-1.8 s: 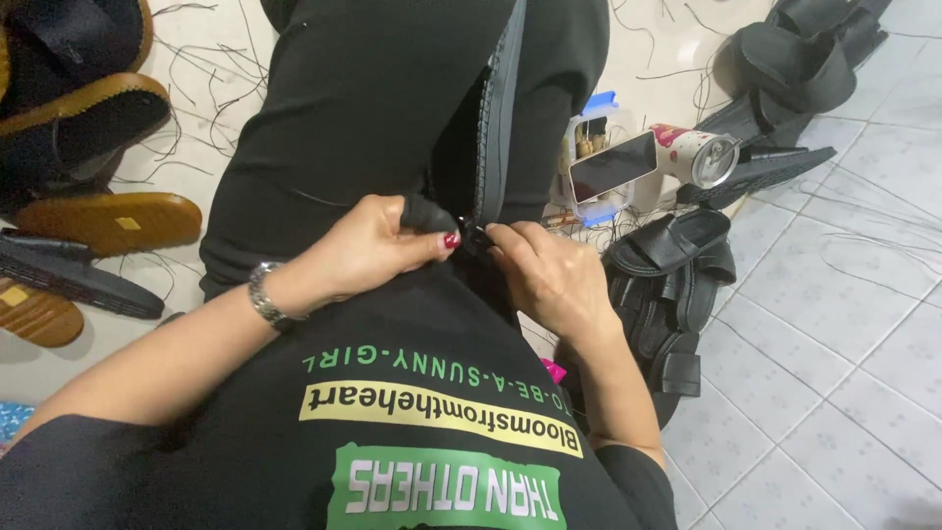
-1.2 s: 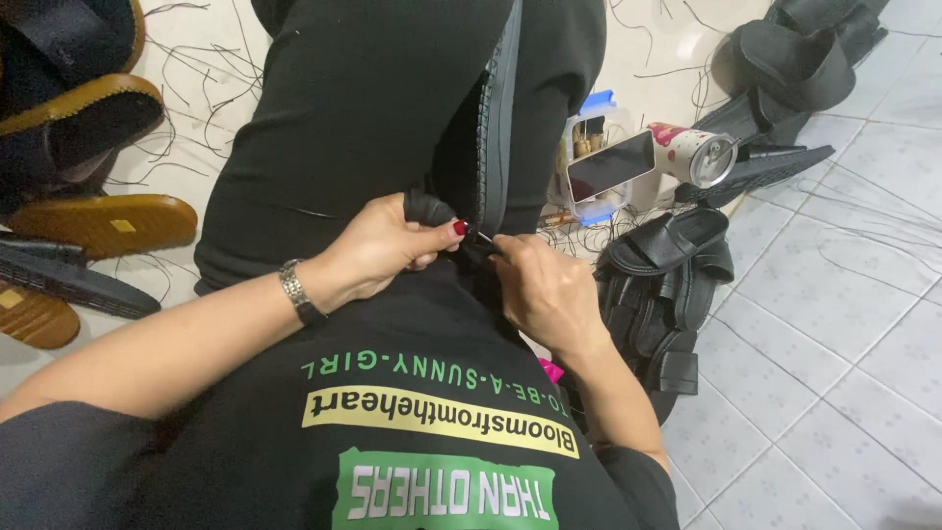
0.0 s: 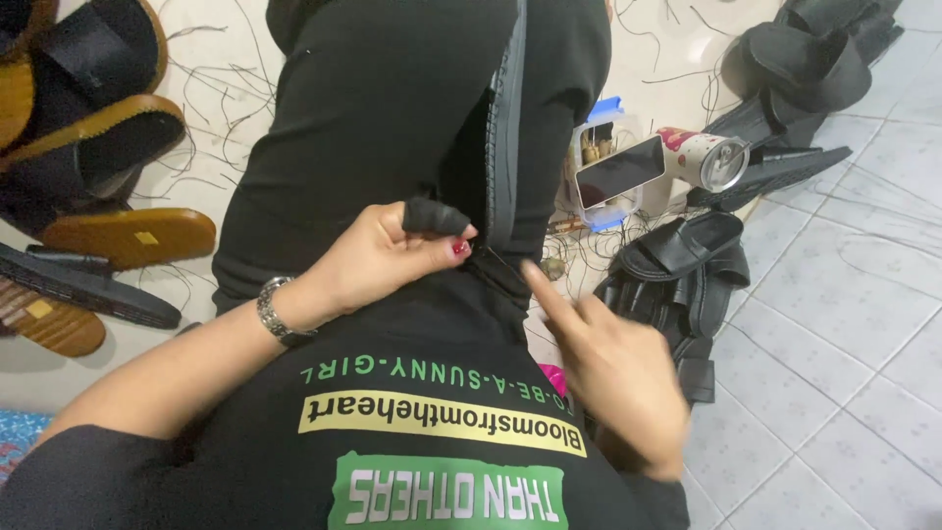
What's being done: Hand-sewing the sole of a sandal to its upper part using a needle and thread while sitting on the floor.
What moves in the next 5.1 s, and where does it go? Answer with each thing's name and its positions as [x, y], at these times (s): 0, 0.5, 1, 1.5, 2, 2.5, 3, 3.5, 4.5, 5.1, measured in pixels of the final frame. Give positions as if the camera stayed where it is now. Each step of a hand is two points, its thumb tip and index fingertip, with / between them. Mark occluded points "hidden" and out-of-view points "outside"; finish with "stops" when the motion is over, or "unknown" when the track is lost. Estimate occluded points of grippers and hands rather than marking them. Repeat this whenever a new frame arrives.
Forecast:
wooden-handled sewing awl: [530, 286] [567, 302] [565, 292] [555, 297] [574, 279] [483, 305] [547, 280] [544, 250] [583, 169] [508, 330]
black sewing thread: [497, 262] [501, 269] [491, 267] [485, 272] [501, 247] [455, 243] hidden hidden hidden [471, 261]
left hand: [457, 249]/[467, 230] [472, 252]/[472, 210] [473, 253]/[465, 224] [471, 250]/[462, 227] [473, 246]/[472, 238] [441, 230]/[420, 247] [444, 248]/[411, 263] [471, 174]/[470, 196] [487, 244]/[483, 209] [440, 208]/[427, 222]
right hand: [562, 316]/[534, 264] [510, 309]/[522, 294] [508, 313]/[516, 298] [501, 302]/[509, 297] [533, 290]/[538, 290] [482, 255]/[474, 251] [515, 259]/[525, 233] [504, 224]/[507, 240] [535, 179]/[546, 126] [482, 330]/[464, 298]

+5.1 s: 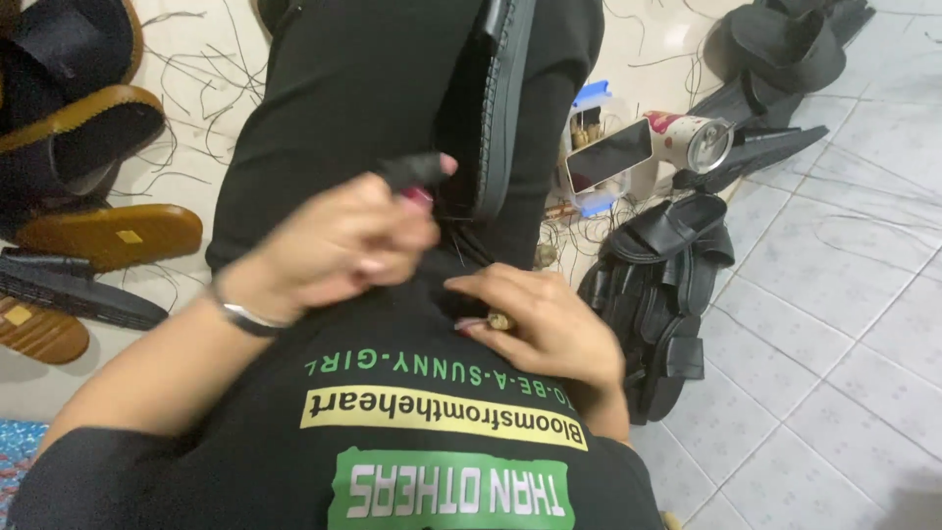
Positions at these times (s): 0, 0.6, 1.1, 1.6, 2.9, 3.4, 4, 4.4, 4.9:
black slide sandal: [492, 100] [507, 99] [512, 82] [500, 73] [496, 98] [500, 100] [466, 82] [441, 133] [427, 135]
wooden-handled sewing awl: [497, 321] hidden hidden hidden [563, 275] [561, 273] [659, 356] [453, 232] hidden
black sewing thread: [459, 253] [461, 224] [461, 224] [461, 224] [494, 248] [464, 224] hidden hidden hidden
left hand: [424, 198]/[410, 213] [461, 186]/[432, 177] [477, 160]/[449, 164] [464, 158]/[437, 165] [446, 231]/[457, 196] [460, 232]/[451, 187] [462, 207]/[414, 198] [422, 245]/[372, 241] [409, 245]/[364, 246]
right hand: [471, 322]/[452, 290] [532, 255]/[502, 210] [535, 253]/[508, 207] [511, 245]/[489, 208] [515, 275]/[515, 259] [514, 293]/[517, 288] [706, 369]/[707, 385] [471, 265]/[452, 223] [442, 254]/[409, 222]

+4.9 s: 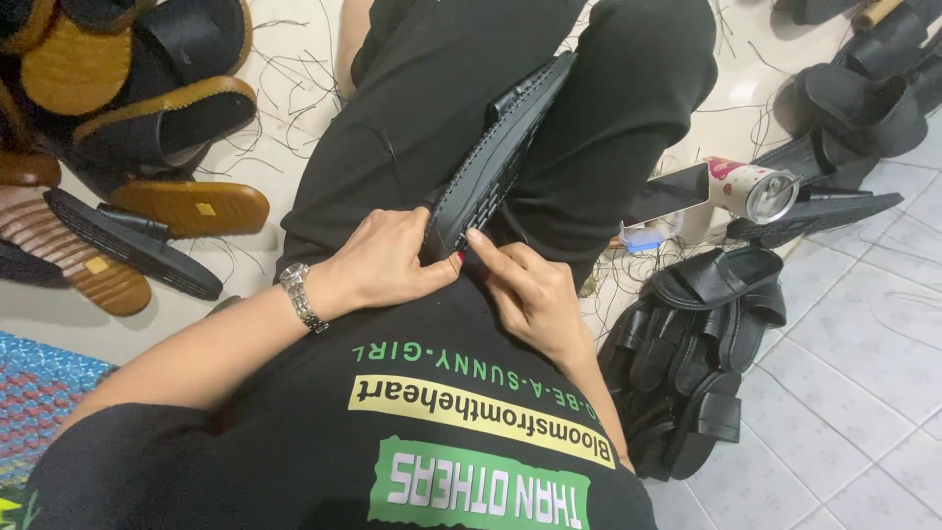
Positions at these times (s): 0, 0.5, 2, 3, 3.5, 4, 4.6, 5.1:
black slide sandal: [495, 155] [501, 158] [505, 151] [508, 150] [509, 151] [513, 165] [498, 145] [495, 148]
wooden-handled sewing awl: hidden hidden hidden hidden hidden hidden [496, 249] [760, 370]
black sewing thread: hidden hidden hidden [452, 268] hidden hidden [455, 245] [507, 291]
left hand: [462, 256]/[416, 252] [463, 265]/[425, 251] [473, 262]/[431, 242] [384, 257]/[378, 244] [435, 254]/[423, 229] [472, 269]/[430, 230] [444, 237]/[419, 217] [429, 226]/[410, 196]
right hand: [492, 269]/[467, 235] [494, 262]/[469, 222] [493, 260]/[465, 214] [483, 255]/[484, 231] [475, 253]/[475, 232] [505, 291]/[495, 250] [501, 262]/[494, 245] [821, 365]/[818, 378]

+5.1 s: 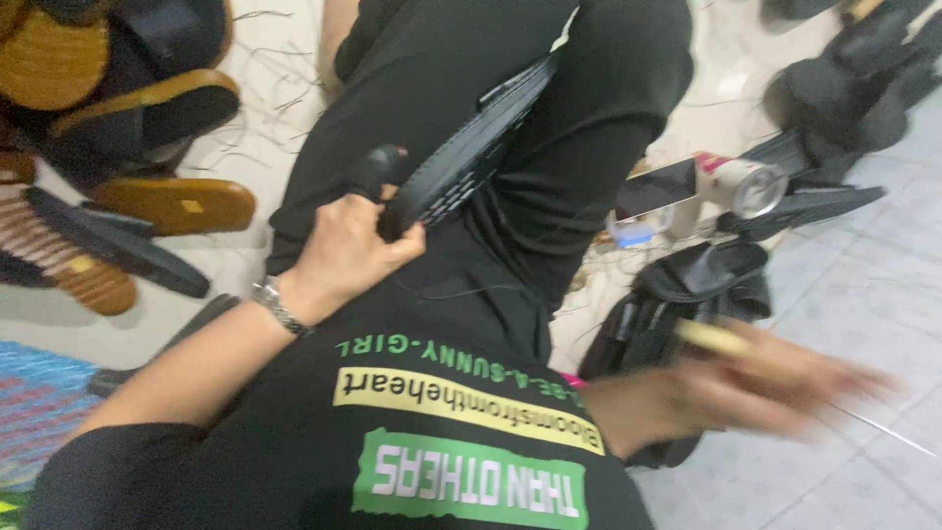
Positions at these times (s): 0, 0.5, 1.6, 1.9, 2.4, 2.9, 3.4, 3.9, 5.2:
wooden-handled sewing awl: [743, 353] [487, 246] [466, 232] [461, 225] [471, 236] [494, 241] [516, 245] [519, 262] [496, 255]
black sewing thread: [493, 290] [541, 245] [540, 223] [540, 223] [545, 224] [506, 234] [475, 242] [476, 242] [481, 237]
left hand: [410, 229]/[389, 200] [182, 155]/[129, 162] [440, 251]/[398, 258] [437, 252]/[395, 257] [375, 246]/[393, 227] [445, 250]/[387, 241] [418, 229]/[383, 223] [444, 239]/[419, 166] [451, 245]/[421, 191]
right hand: [801, 345]/[799, 358] [506, 282]/[493, 241] [453, 245]/[453, 204] [444, 237]/[451, 202] [457, 247]/[464, 210] [469, 258]/[458, 228] [521, 266]/[512, 243] [484, 251]/[483, 250] [502, 266]/[498, 250]

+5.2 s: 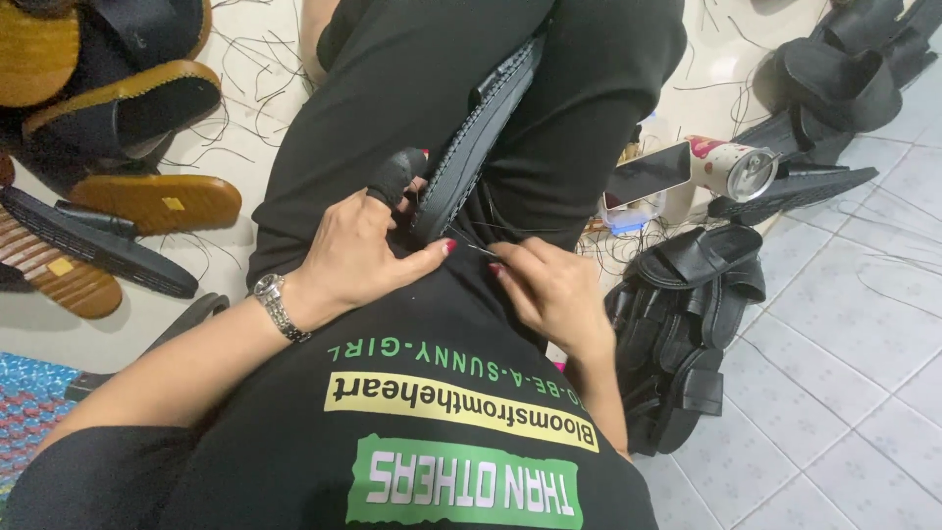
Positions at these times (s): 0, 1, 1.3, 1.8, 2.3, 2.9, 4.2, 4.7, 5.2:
black slide sandal: [471, 144] [473, 147] [481, 151] [525, 154] [525, 154] [520, 162] [523, 155] [500, 135] [494, 143]
wooden-handled sewing awl: [493, 256] [495, 271] [512, 267] [525, 256] [519, 254] [550, 302] [534, 313] [845, 410] [517, 252]
black sewing thread: [478, 236] hidden hidden hidden hidden hidden hidden hidden [503, 228]
left hand: [447, 246]/[416, 190] [452, 244]/[397, 248] [463, 264]/[427, 225] [495, 276]/[496, 182] [501, 278]/[497, 184] [496, 278]/[491, 187] [497, 277]/[493, 191] [469, 257]/[473, 206] [305, 143]/[278, 90]
right hand: [499, 268]/[495, 251] [461, 258]/[463, 235] [483, 246]/[482, 245] [548, 293]/[531, 254] [542, 291]/[519, 250] [534, 297]/[541, 260] [512, 311]/[542, 265] [829, 413]/[894, 389] [525, 288]/[521, 236]

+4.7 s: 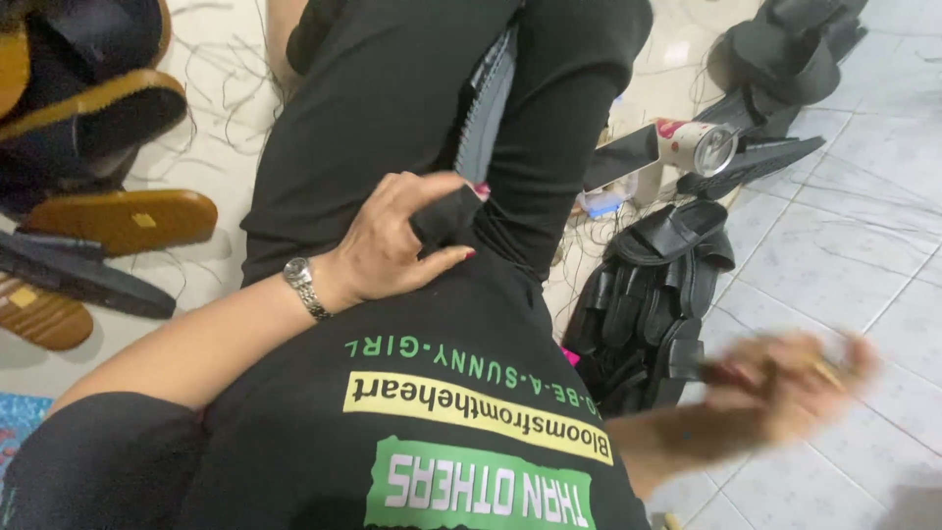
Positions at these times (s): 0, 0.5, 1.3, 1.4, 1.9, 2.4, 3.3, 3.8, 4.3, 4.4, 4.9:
black slide sandal: [483, 125] [478, 134] [457, 130] [456, 129] [460, 132] stops
wooden-handled sewing awl: [824, 371] [506, 241] hidden hidden hidden hidden hidden [439, 227] [459, 226] [455, 230] hidden
left hand: [459, 249]/[460, 197] [286, 143]/[254, 90] [433, 233]/[381, 242] [431, 234]/[380, 244] [428, 232]/[382, 239] [428, 236]/[390, 238] [434, 239]/[398, 228] [432, 241]/[397, 225] [363, 259]/[377, 213] [373, 246]/[383, 225] [408, 243]/[370, 243]
right hand: [810, 375]/[867, 348] [516, 276]/[510, 225] [470, 250]/[446, 213] [466, 250]/[441, 212] [473, 245]/[439, 207] [466, 239]/[431, 208] [440, 229]/[432, 211] [438, 220]/[420, 187] [451, 241]/[451, 206] [449, 240]/[449, 211] [448, 238]/[436, 221]

